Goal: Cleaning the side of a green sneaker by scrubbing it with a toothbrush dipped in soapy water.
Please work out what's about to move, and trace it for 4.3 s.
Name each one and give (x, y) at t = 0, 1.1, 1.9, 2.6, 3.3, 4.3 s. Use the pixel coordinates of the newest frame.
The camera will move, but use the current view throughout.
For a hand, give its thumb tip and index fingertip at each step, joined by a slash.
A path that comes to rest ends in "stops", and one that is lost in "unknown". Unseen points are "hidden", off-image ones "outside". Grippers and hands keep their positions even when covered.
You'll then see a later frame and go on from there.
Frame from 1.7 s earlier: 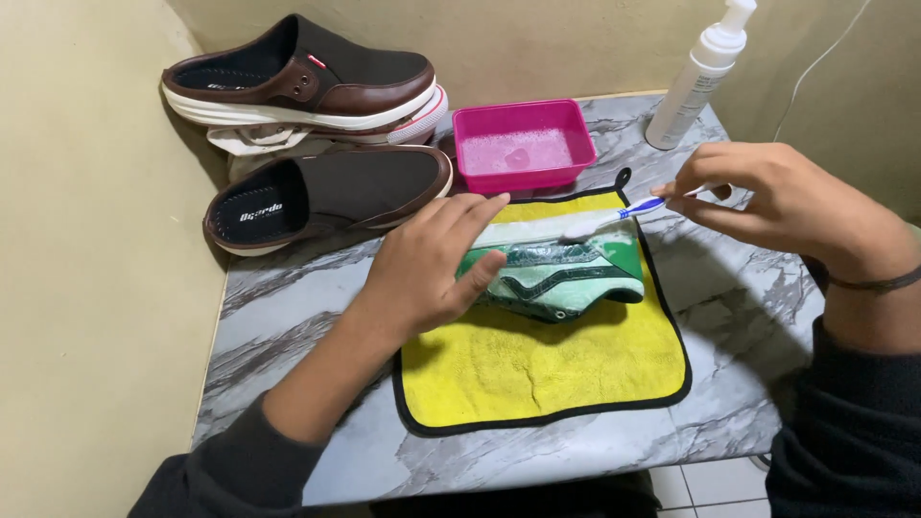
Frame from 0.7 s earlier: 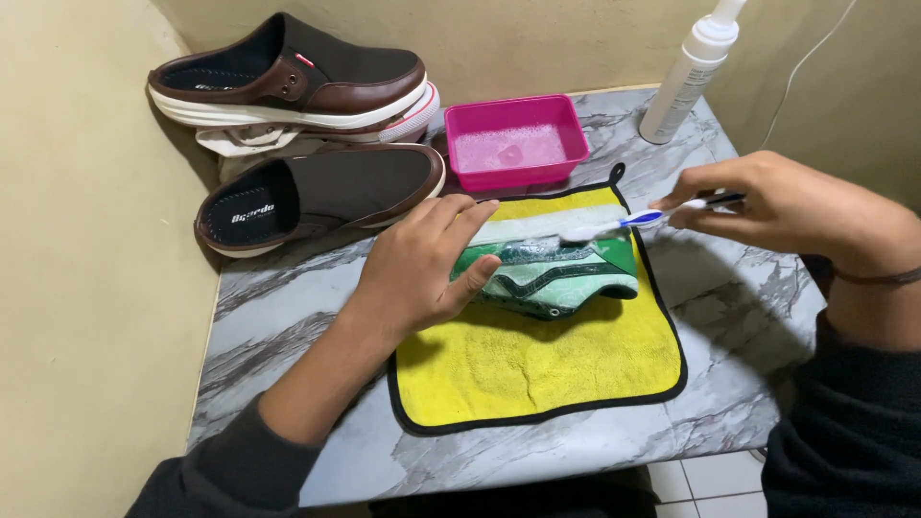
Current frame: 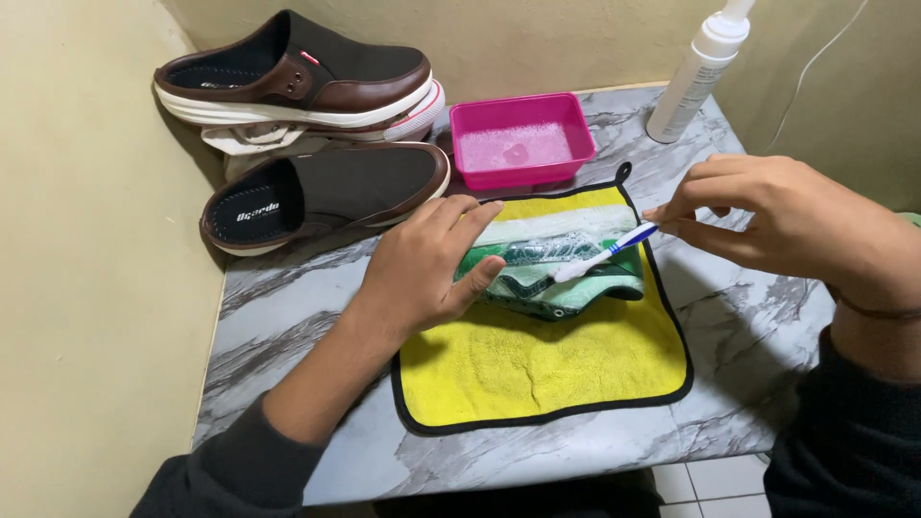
blue and white toothbrush: (635, 237) (600, 251) (578, 240) (572, 239) (603, 224) (681, 231)
right hand: (667, 236)/(680, 230) (619, 237)/(647, 234) (604, 230)/(617, 229) (598, 230)/(617, 231) (645, 231)/(594, 213) (717, 231)/(675, 228)

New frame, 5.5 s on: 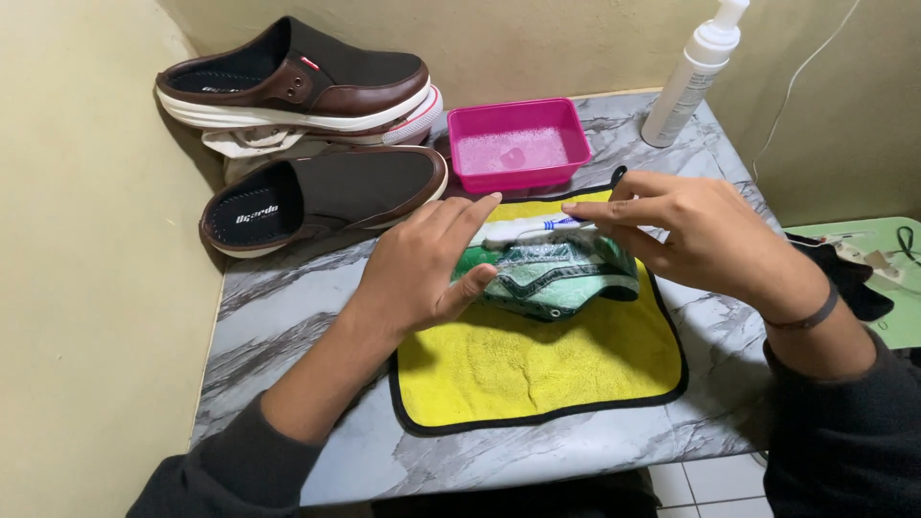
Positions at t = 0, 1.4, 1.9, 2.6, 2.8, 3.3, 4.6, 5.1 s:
blue and white toothbrush: (573, 223) (610, 202) (603, 207) (589, 243) (618, 214) (536, 269) (515, 268) (562, 228)
left hand: (496, 270)/(498, 199) (504, 265)/(482, 192) (506, 266)/(491, 197) (459, 234)/(481, 188) (463, 236)/(478, 186) (457, 243)/(477, 186) (450, 245)/(478, 186) (461, 241)/(480, 190)
right hand: (606, 232)/(569, 205) (650, 211)/(608, 192) (646, 213)/(602, 192) (634, 237)/(583, 231) (657, 209)/(615, 198) (576, 256)/(528, 249) (562, 251)/(510, 254) (604, 227)/(560, 214)

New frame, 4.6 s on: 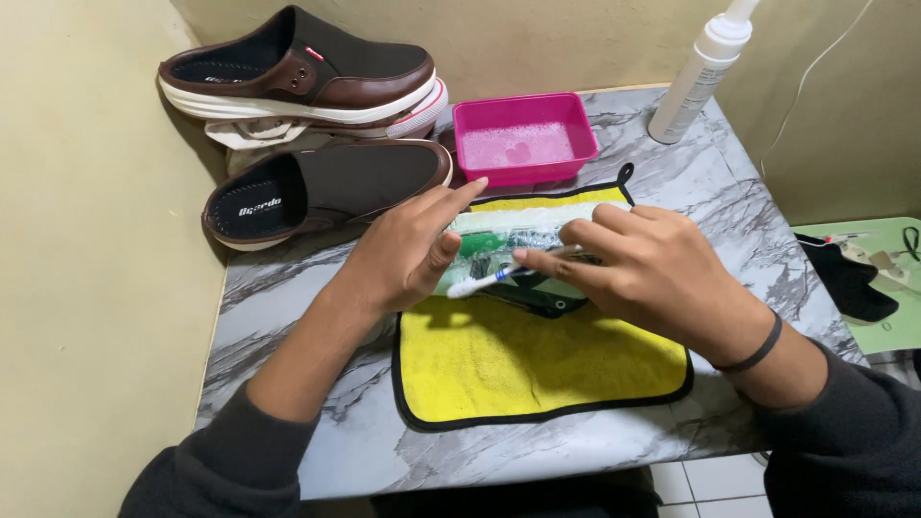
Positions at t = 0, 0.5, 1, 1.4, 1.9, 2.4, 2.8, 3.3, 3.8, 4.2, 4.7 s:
blue and white toothbrush: (521, 265) (569, 225) (605, 192) (592, 215) (619, 194) (643, 202) (547, 214) (530, 232) (550, 214) (550, 237) (563, 214)
left hand: (456, 240)/(484, 181) (468, 236)/(486, 185) (465, 237)/(486, 183) (462, 237)/(484, 183) (464, 239)/(487, 185) (485, 230)/(487, 186) (442, 218)/(485, 170) (462, 232)/(498, 190) stops
right hand: (569, 248)/(516, 250) (612, 225)/(567, 211) (648, 192)/(608, 178) (629, 225)/(591, 204) (659, 203)/(621, 184) (679, 208)/(639, 191) (583, 204)/(543, 195) (583, 219)/(531, 221) (596, 208)/(551, 197) (594, 234)/(551, 218) (608, 210)/(564, 201)

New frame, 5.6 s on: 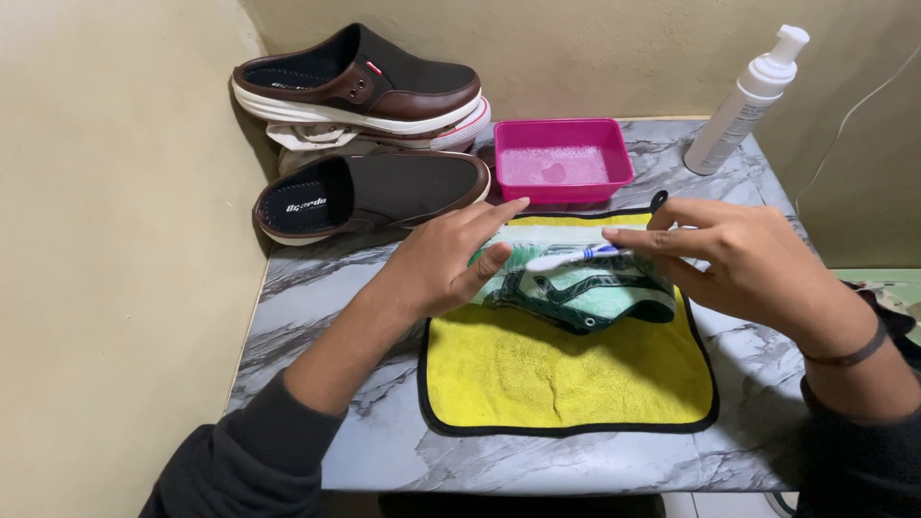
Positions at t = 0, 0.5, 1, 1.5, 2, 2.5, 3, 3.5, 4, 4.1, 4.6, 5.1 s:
blue and white toothbrush: (607, 250) (624, 217) (631, 223) (624, 218) (629, 230) (599, 256) (553, 290) (540, 302) (534, 294) (531, 305) (536, 284) (571, 249)
left hand: (507, 248)/(527, 200) (507, 249)/(526, 202) (509, 249)/(524, 201) (508, 249)/(525, 202) (508, 249)/(525, 202) (505, 246)/(524, 202) (502, 248)/(524, 202) (501, 247)/(526, 203) (497, 248)/(525, 203) (493, 246)/(528, 204) (489, 249)/(534, 206) (482, 242)/(532, 200)
right hand: (654, 251)/(609, 234) (669, 218)/(630, 203) (671, 232)/(632, 209) (658, 229)/(628, 204) (650, 242)/(641, 221) (629, 251)/(604, 238) (608, 276)/(557, 274) (571, 298)/(543, 285) (577, 292)/(542, 280) (575, 298)/(541, 291) (586, 283)/(545, 272) (596, 256)/(581, 236)

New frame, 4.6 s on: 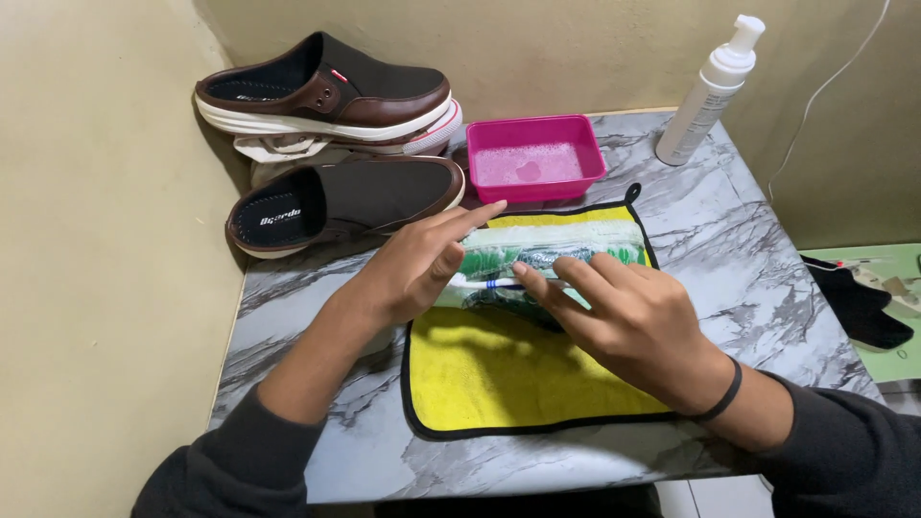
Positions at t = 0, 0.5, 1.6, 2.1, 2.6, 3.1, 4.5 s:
blue and white toothbrush: (511, 282) (544, 246) (592, 166) (635, 151) (697, 235) (700, 245) (687, 225)
left hand: (458, 250)/(506, 205) (450, 244)/(504, 199) (475, 242)/(501, 203) (476, 250)/(501, 205) stops
right hand: (560, 278)/(518, 269) (569, 251)/(552, 232) (631, 164)/(614, 159) (660, 164)/(655, 153) (727, 237)/(703, 235) (731, 246)/(709, 240) (718, 230)/(704, 223)

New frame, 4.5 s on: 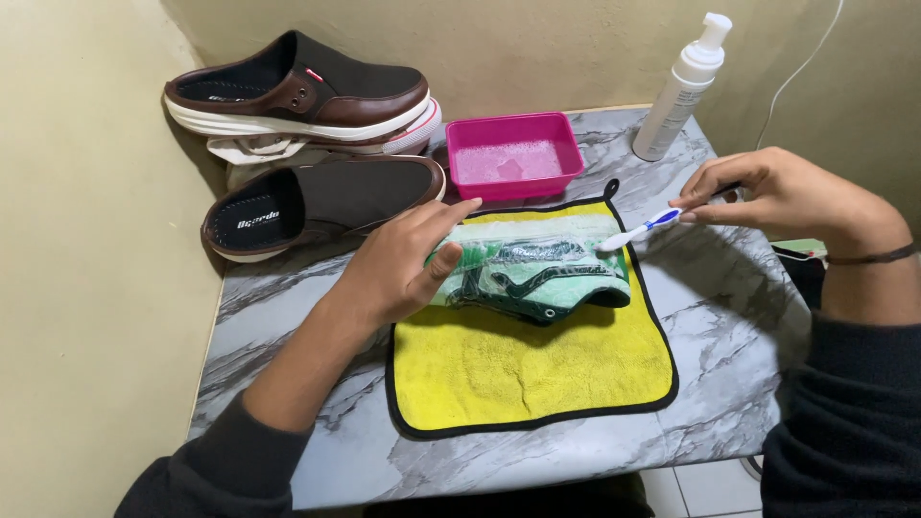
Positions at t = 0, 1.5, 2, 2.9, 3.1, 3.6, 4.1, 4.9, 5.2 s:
blue and white toothbrush: (663, 219) (497, 253) (496, 269) (653, 218) (667, 208) (661, 207) (647, 230) (636, 259) (640, 269)
left hand: (456, 248)/(480, 203) (395, 223)/(465, 176) (399, 222)/(469, 179) (449, 240)/(481, 212) stops
right hand: (693, 223)/(679, 216) (544, 251)/(519, 244) (539, 265)/(518, 260) (678, 227)/(670, 220) (690, 216)/(673, 211) (686, 220)/(677, 221) (673, 240)/(665, 243) (662, 265)/(648, 259) (666, 274)/(658, 273)

